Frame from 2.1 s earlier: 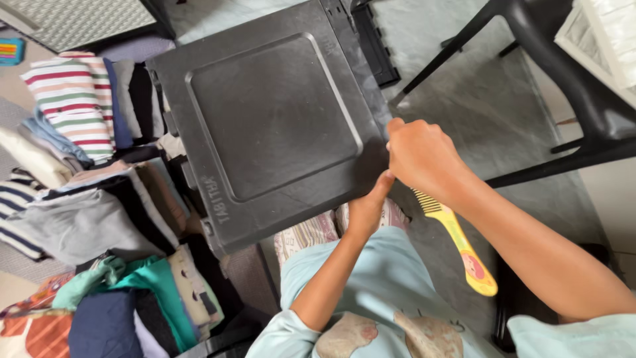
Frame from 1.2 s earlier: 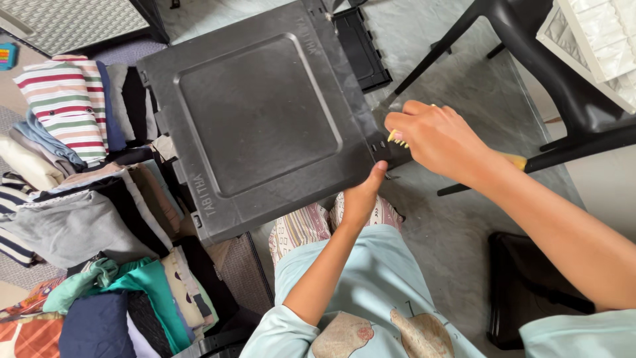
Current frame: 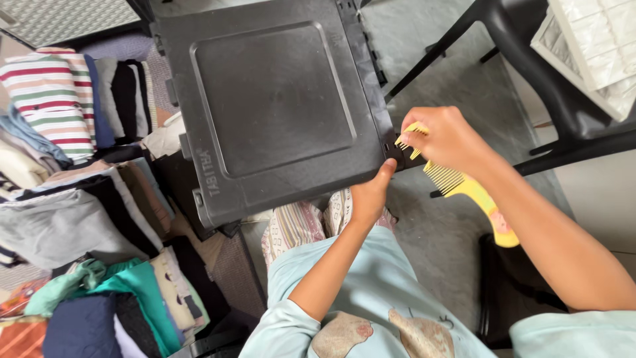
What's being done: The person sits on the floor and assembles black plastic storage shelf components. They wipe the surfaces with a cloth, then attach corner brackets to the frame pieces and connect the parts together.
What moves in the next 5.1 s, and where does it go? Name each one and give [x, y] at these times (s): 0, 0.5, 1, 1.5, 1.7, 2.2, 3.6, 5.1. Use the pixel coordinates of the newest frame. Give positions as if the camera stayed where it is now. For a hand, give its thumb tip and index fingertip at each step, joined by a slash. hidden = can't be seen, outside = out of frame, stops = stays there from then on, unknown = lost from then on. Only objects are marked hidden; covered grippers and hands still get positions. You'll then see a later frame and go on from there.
square black TABITHA side panel: [273, 101] [246, 87] [226, 74] [250, 65] [258, 58] [262, 56] [262, 92] [237, 132]
large black rectangular shelf tray: [368, 80] [340, 75] [319, 73] [344, 69] [351, 69] [354, 68] [368, 75] [332, 41]
yellow comb: [467, 187] [462, 181] [412, 180] [391, 192] [391, 196] [374, 199] [395, 188] [369, 89]
black plastic corner foot: [409, 159] [383, 146] [369, 133] hidden hidden hidden hidden [337, 163]
black plastic corner foot: hidden hidden hidden outside outside [387, 1] [412, 2] [363, 23]
left hand: [390, 164]/[383, 159] [348, 150]/[341, 138] [312, 142]/[303, 126] [331, 147]/[327, 136] [330, 142]/[321, 127] [297, 135]/[292, 129] [281, 139]/[273, 126] [334, 82]/[309, 44]
right hand: [406, 139]/[407, 135] [385, 158]/[380, 148] [379, 139]/[378, 139] [355, 131]/[359, 146] [344, 133]/[351, 147] [342, 134]/[350, 148] [352, 131]/[357, 126] outside/[370, 5]

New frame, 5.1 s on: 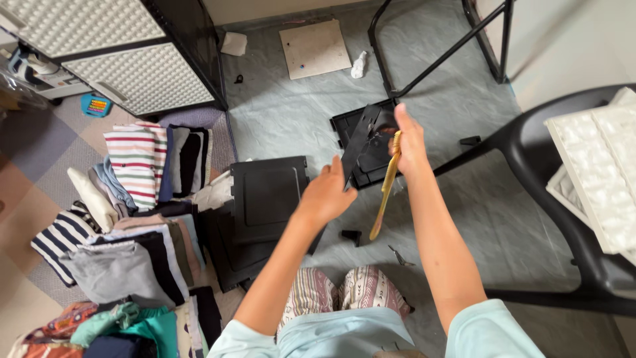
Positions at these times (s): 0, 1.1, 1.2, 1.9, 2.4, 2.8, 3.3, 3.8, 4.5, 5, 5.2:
large black rectangular shelf tray: [353, 154] [324, 175] [324, 172] [340, 157] [303, 167] [279, 176] [286, 181] [280, 172] [264, 170] stops
yellow comb: [387, 189] [401, 211] [397, 216] [388, 271] [379, 237] [365, 221] [390, 205] [377, 178] stops
black plastic corner foot: [386, 129] hidden hidden [376, 241] stops
left hand: [352, 190]/[332, 153] [328, 178]/[308, 150] [325, 194]/[304, 163] [343, 239]/[331, 216] [293, 235]/[286, 237] [265, 235]/[258, 234] [253, 233]/[267, 232] [301, 225]/[297, 219] [305, 210]/[309, 202] [292, 180]/[291, 170] [291, 158]/[291, 149]
right hand: [399, 106]/[392, 117] [381, 142]/[382, 147] [384, 151]/[383, 154] [362, 220]/[355, 215] [414, 188]/[393, 200] [401, 221]/[383, 205] [412, 230]/[400, 221] [358, 212]/[355, 212] [351, 212]/[350, 199] [341, 166]/[339, 158] [341, 144]/[340, 137]

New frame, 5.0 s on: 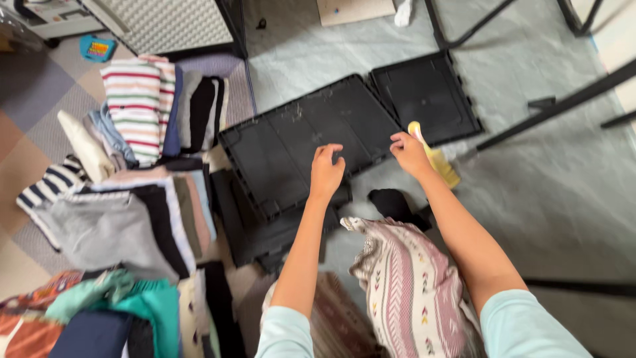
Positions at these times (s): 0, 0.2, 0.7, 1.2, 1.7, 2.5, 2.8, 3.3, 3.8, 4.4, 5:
large black rectangular shelf tray: [310, 141] [310, 141] [310, 141] [310, 141] [310, 141] [310, 141] [310, 141] [318, 113] [315, 119] [334, 152] [343, 144]
crumpled white wipe: [403, 13] [403, 13] [403, 13] [374, 35] [362, 34] [367, 105] [372, 131] [378, 139] [283, 160] [329, 148] [298, 143]
left hand: [340, 158]/[340, 146] [339, 133]/[339, 122] [351, 71]/[351, 59] [355, 61]/[355, 51] [358, 48]/[357, 39] [339, 127]/[334, 115] [328, 158]/[323, 138] [324, 167]/[322, 149] [269, 181]/[253, 172] [281, 217]/[265, 195] [277, 168]/[264, 164]
right hand: [394, 147]/[392, 137] [394, 121]/[393, 113] [383, 66]/[385, 55] [369, 60]/[371, 53] [365, 37]/[360, 31] [367, 104]/[363, 99] [376, 121]/[370, 124] [380, 139]/[385, 128] [297, 169]/[289, 166] [336, 151]/[331, 152] [309, 152]/[301, 144]

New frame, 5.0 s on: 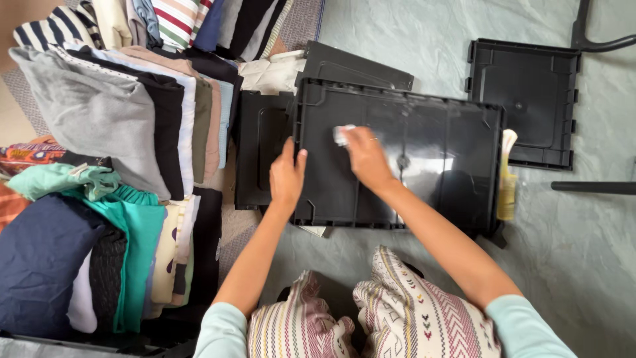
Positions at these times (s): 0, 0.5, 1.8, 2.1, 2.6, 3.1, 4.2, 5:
large black rectangular shelf tray: [399, 159] [404, 168] [409, 170] [409, 170] [409, 170] [409, 170] [379, 208] [436, 139]
crumpled white wipe: [344, 135] [384, 95] [386, 134] [410, 141] [430, 155] [450, 133] [404, 164] [480, 191]
left hand: [304, 152]/[290, 138] [316, 158]/[303, 141] [329, 157]/[318, 132] [376, 222]/[377, 178] [360, 238]/[379, 198] [355, 173]/[356, 167] [281, 187]/[273, 173] [320, 144]/[312, 144]
right hand: [351, 148]/[346, 135] [389, 103]/[383, 95] [386, 148]/[382, 128] [413, 147]/[411, 140] [436, 159]/[432, 155] [453, 139]/[449, 129] [404, 161]/[406, 151] [484, 187]/[484, 181]

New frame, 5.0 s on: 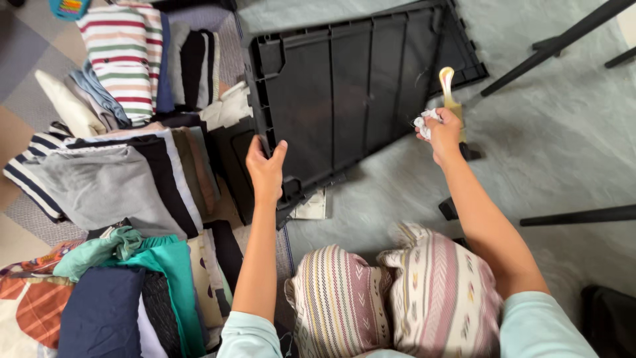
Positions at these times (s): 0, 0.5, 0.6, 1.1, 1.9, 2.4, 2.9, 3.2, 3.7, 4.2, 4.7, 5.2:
square black TABITHA side panel: [292, 95] [292, 95] [292, 95] [292, 95] [292, 95] [292, 95] [292, 95] [295, 94] [292, 95] [298, 76] [345, 105] [354, 117]
large black rectangular shelf tray: [358, 94] [383, 76] [388, 87] [378, 103] [371, 109] [378, 113] [392, 104] [407, 93] [424, 81] [399, 75] [408, 61] [408, 61]
crumpled white wipe: [426, 124] [446, 105] [455, 111] [441, 136] [445, 142] [437, 123] [437, 123] [437, 123] [437, 123] [437, 123] [437, 123] [429, 122]
left hand: [284, 142]/[278, 146] [337, 155]/[325, 141] [347, 165]/[341, 153] [360, 197]/[356, 179] [307, 179]/[300, 176] [301, 163]/[300, 161] [292, 157]/[293, 160] [286, 135]/[286, 143] [261, 127]/[255, 133] [249, 140]/[239, 139] [287, 145]/[282, 145] [310, 161]/[300, 156]
right hand: [427, 120]/[425, 116] [446, 96]/[440, 94] [458, 94]/[444, 101] [431, 136]/[431, 129] [445, 142]/[449, 131] [420, 150]/[420, 145] [430, 137]/[433, 132] [443, 131]/[446, 125] [440, 125]/[449, 120] [383, 133]/[385, 131] [398, 123]/[399, 124] [428, 138]/[425, 123]

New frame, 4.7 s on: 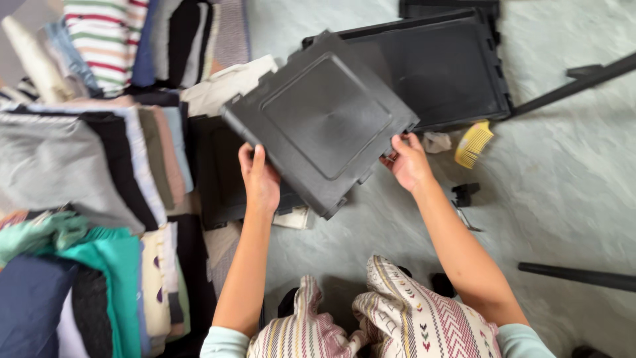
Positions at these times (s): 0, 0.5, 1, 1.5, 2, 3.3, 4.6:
square black TABITHA side panel: [323, 119] [336, 132] [337, 139] [340, 148] [337, 144] [350, 159] [329, 140]
crumpled white wipe: [436, 142] [433, 137] [358, 163] [399, 151] [326, 188] [361, 187] [399, 199]
left hand: [260, 147]/[257, 144] [291, 163]/[282, 155] [295, 164]/[289, 157] [298, 167]/[294, 161] [295, 159]/[301, 172] [274, 153]/[297, 166] [252, 145]/[276, 135]
right hand: [396, 136]/[398, 136] [430, 153]/[429, 136] [367, 171]/[367, 169] [407, 153]/[402, 150] [340, 187]/[333, 183] [369, 190]/[367, 185] [409, 187]/[408, 183]

